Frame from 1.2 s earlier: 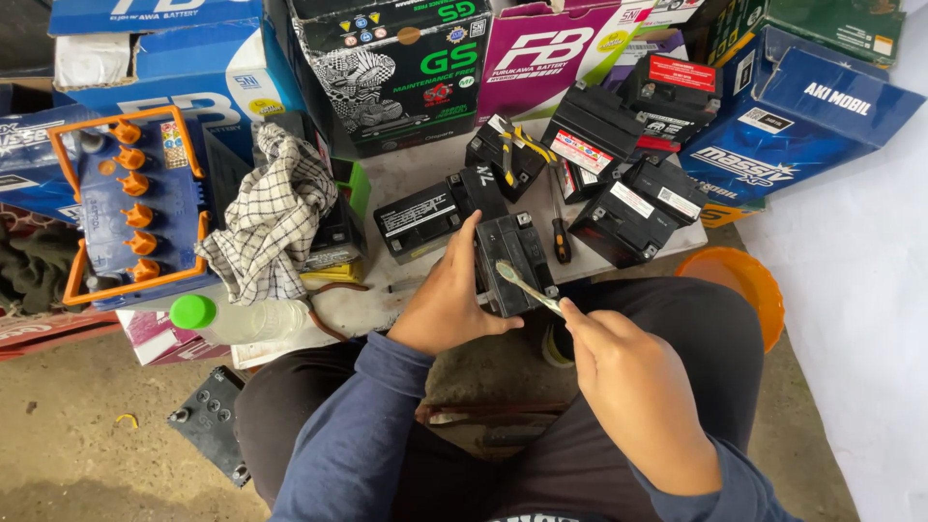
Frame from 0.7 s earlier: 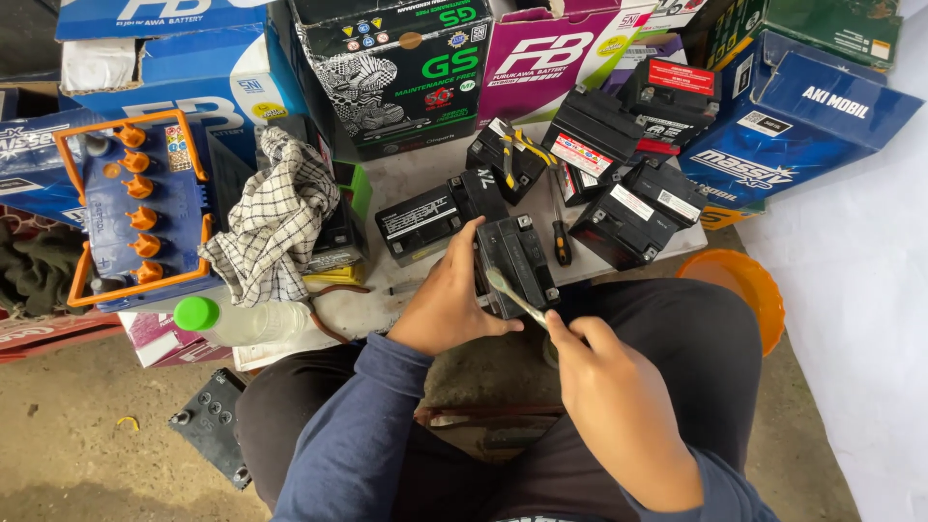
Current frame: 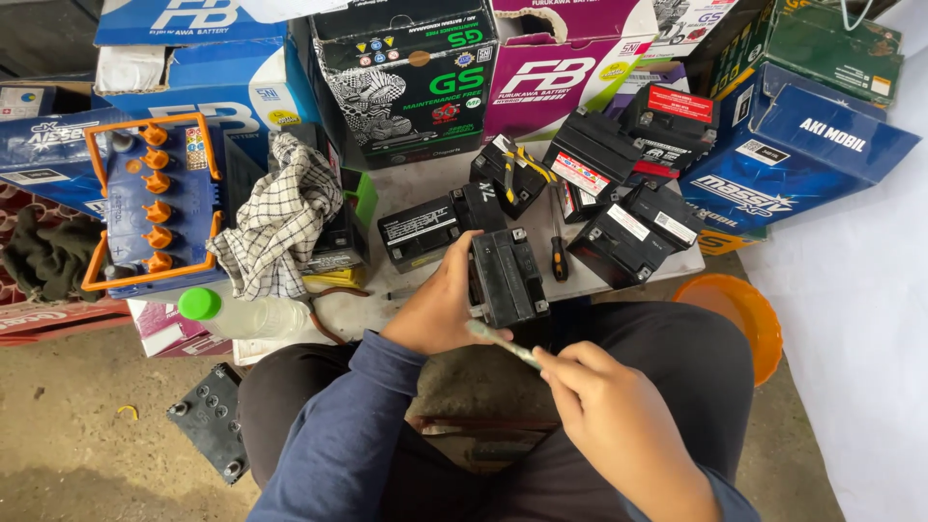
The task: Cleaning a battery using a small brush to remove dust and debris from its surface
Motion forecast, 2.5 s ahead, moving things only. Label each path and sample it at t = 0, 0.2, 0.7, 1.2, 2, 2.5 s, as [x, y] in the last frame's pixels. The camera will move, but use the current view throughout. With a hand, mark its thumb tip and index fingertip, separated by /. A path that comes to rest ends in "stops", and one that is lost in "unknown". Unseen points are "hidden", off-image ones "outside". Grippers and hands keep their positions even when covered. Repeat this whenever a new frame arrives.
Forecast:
pale green toothbrush: [510, 348] [536, 288] [536, 276] [544, 293] [534, 250] [560, 332]
right hand: [547, 379]/[533, 354] [576, 324]/[564, 296] [576, 299]/[554, 279] [576, 322]/[558, 307] [562, 279]/[548, 254] [581, 376]/[577, 344]

